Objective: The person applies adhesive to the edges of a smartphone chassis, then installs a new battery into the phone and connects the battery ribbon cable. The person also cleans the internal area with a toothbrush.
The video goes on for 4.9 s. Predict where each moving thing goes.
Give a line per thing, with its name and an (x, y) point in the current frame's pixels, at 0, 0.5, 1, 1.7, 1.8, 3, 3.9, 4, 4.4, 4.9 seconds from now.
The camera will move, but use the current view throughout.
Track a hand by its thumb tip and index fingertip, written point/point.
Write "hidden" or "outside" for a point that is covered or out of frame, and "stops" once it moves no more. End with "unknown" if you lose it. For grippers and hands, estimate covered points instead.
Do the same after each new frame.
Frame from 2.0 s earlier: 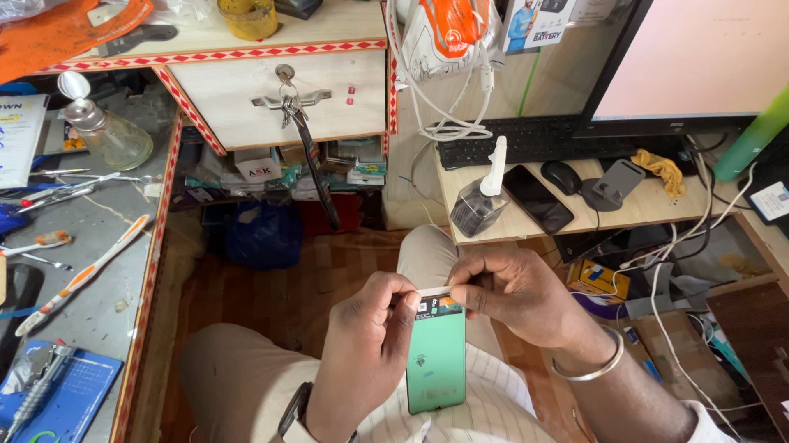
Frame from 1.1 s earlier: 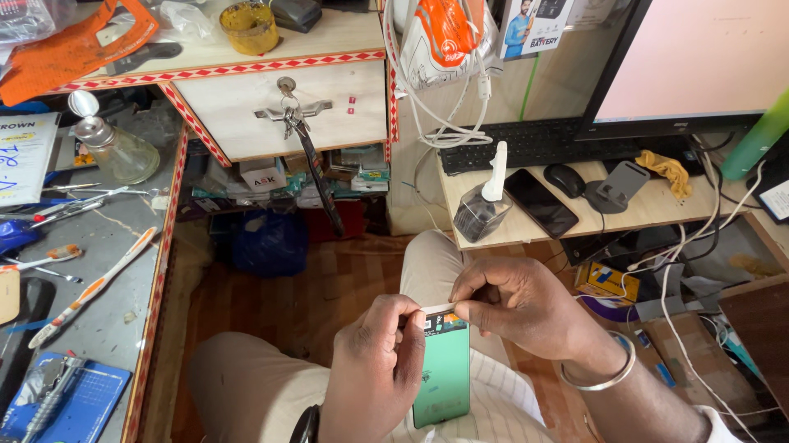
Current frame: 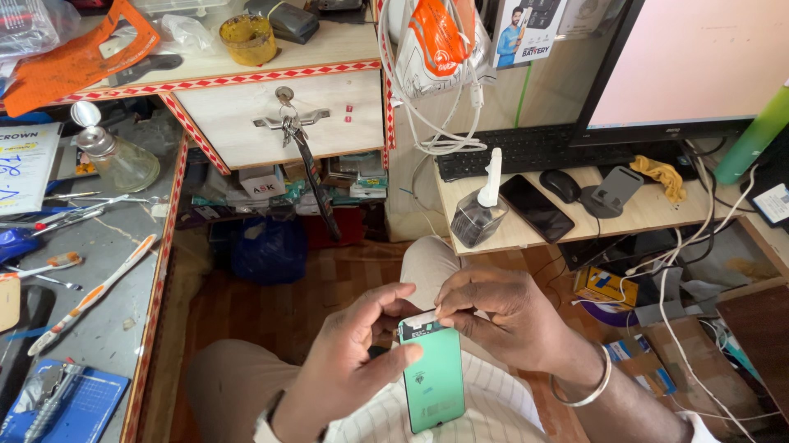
green-backed phone display panel: (433, 372) (434, 380) (435, 380) (435, 368) (435, 367) (437, 367) (51, 253) outside outside outside
left hand: (417, 347)/(414, 293) (423, 330)/(420, 332) (422, 334)/(423, 325) (426, 346)/(424, 339) (426, 345)/(423, 338) (436, 350)/(424, 344) (263, 317)/(282, 323) (276, 321)/(292, 326) (267, 359)/(278, 354) (278, 371)/(286, 367)
right hand: (443, 322)/(444, 316) (451, 338)/(444, 309) (444, 333)/(443, 316) (453, 316)/(463, 304) (455, 317)/(465, 301) (437, 332)/(442, 313) (87, 267)/(88, 265) (28, 274)/(35, 272) outside outside

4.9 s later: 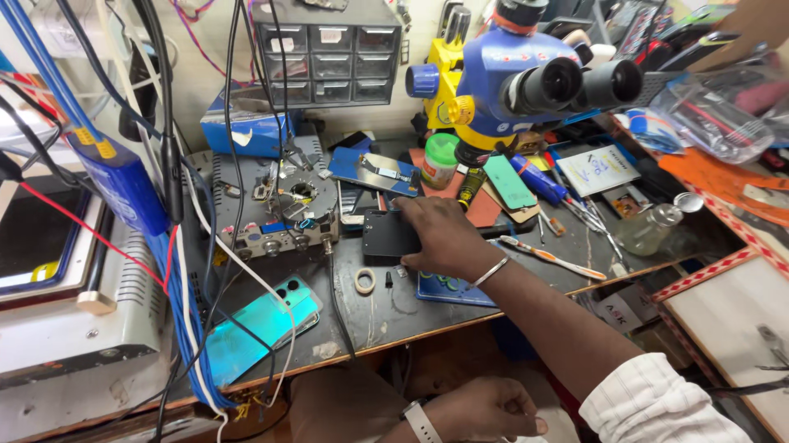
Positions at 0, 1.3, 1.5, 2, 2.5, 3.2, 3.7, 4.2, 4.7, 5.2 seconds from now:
black smartphone chassis: (397, 234) (423, 276) (432, 277) (567, 364) outside outside outside outside outside outside
black and yellow adhesive tube: (471, 186) (467, 195) (479, 194) outside outside outside outside outside outside outside
left hand: (543, 429)/(526, 424) (380, 260)/(426, 248) (391, 259)/(433, 247) (532, 322)/(592, 343) outside outside outside outside outside outside
right hand: (406, 263)/(400, 201) (453, 179)/(469, 190) (475, 176)/(468, 192) outside/(695, 438) outside outside outside outside outside outside

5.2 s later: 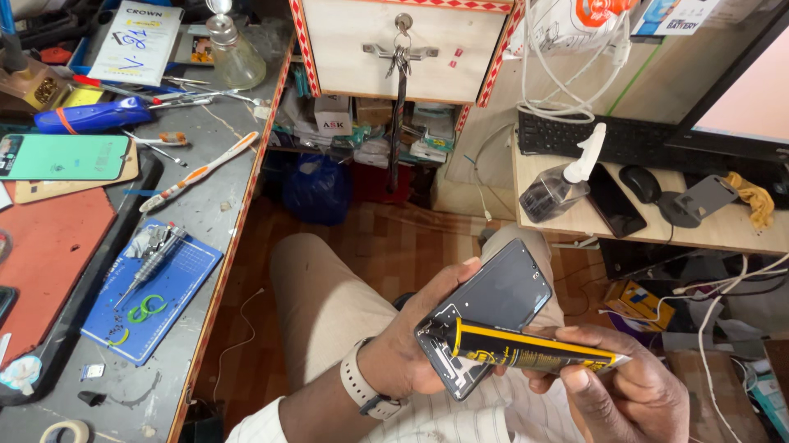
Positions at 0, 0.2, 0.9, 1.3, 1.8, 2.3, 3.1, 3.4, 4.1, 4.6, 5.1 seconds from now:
black and yellow adhesive tube: (533, 349) (531, 348) (531, 347) (532, 345) (533, 342) (538, 337) (546, 326) (548, 320) (552, 311) stops
right hand: (578, 369)/(567, 335) (574, 366)/(564, 336) (572, 366)/(565, 336) (571, 364)/(567, 333) (575, 358)/(566, 330) (579, 355)/(569, 326) (584, 352)/(581, 317) (585, 347)/(581, 312) (588, 338)/(586, 304) stops

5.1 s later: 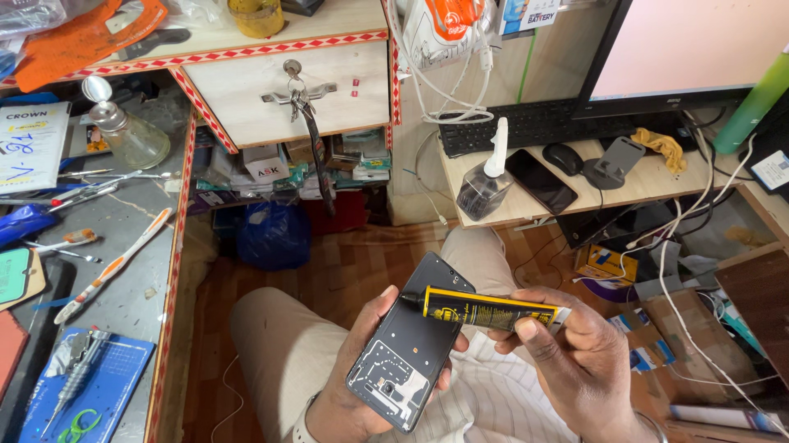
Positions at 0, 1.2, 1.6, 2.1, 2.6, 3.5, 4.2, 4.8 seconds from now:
black smartphone chassis: (411, 341) (410, 343) (411, 342) (413, 341) (413, 340) (410, 336) (403, 326) (304, 281)
black and yellow adhesive tube: (491, 311) (503, 283) (507, 279) (507, 278) (505, 276) (506, 278) (532, 270) (451, 351)
left hand: (388, 288)/(447, 303) (387, 289)/(446, 303) (389, 289)/(444, 303) (388, 292)/(443, 303) (387, 292)/(441, 301) (385, 292)/(441, 302) (373, 282)/(430, 288) (258, 310)/(316, 242)
right hand: (528, 328)/(520, 296) (536, 302)/(530, 273) (539, 298)/(534, 269) (541, 297)/(534, 270) (539, 297)/(531, 267) (540, 297)/(532, 271) (570, 290)/(556, 269) (501, 346)/(489, 315)

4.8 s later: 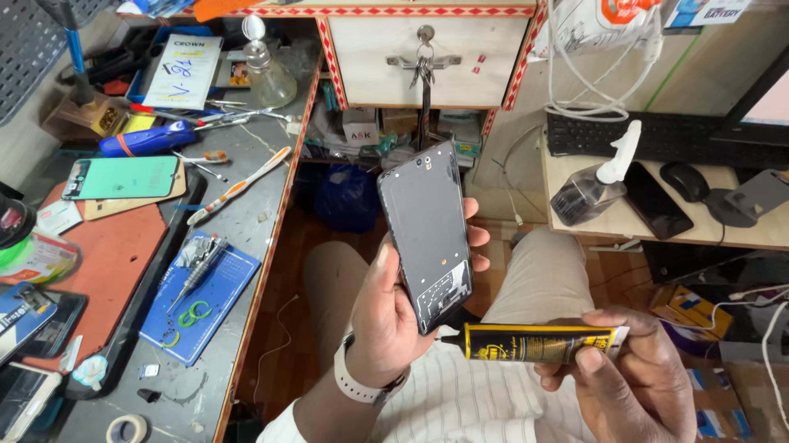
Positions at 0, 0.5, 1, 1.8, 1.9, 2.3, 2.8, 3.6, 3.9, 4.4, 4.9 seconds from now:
black and yellow adhesive tube: (539, 343) (529, 347) (532, 347) (535, 341) (537, 340) (538, 339) (545, 332) (551, 325) (555, 320) (561, 312) (561, 315)
right hand: (598, 353)/(590, 320) (585, 357)/(579, 325) (590, 356)/(583, 324) (592, 352)/(586, 318) (593, 350)/(587, 319) (592, 350)/(588, 319) (598, 347)/(591, 313) (604, 343)/(601, 310) (608, 337)/(608, 305) stops

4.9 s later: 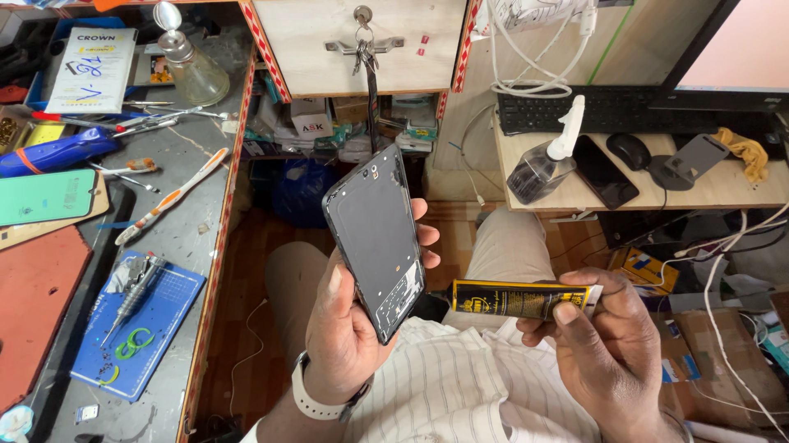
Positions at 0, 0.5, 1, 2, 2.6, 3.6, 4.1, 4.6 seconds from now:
black smartphone chassis: (376, 241) (377, 239) (377, 238) (378, 236) (476, 322) (484, 340) (482, 326) (483, 318)
black and yellow adhesive tube: (520, 299) (507, 311) (505, 315) (500, 318) (595, 274) (572, 281) (566, 277) (553, 273)
left hand: (334, 263)/(393, 205) (334, 264)/(395, 203) (332, 264)/(394, 200) (336, 260)/(396, 201) (464, 369)/(440, 203) (479, 386)/(456, 240) (477, 374)/(443, 231) (489, 380)/(431, 237)
right hand: (571, 314)/(569, 283) (557, 321)/(551, 290) (558, 326)/(550, 294) (553, 331)/(544, 296) (660, 298)/(651, 256) (633, 301)/(630, 262) (622, 302)/(622, 261) (607, 300)/(607, 260)

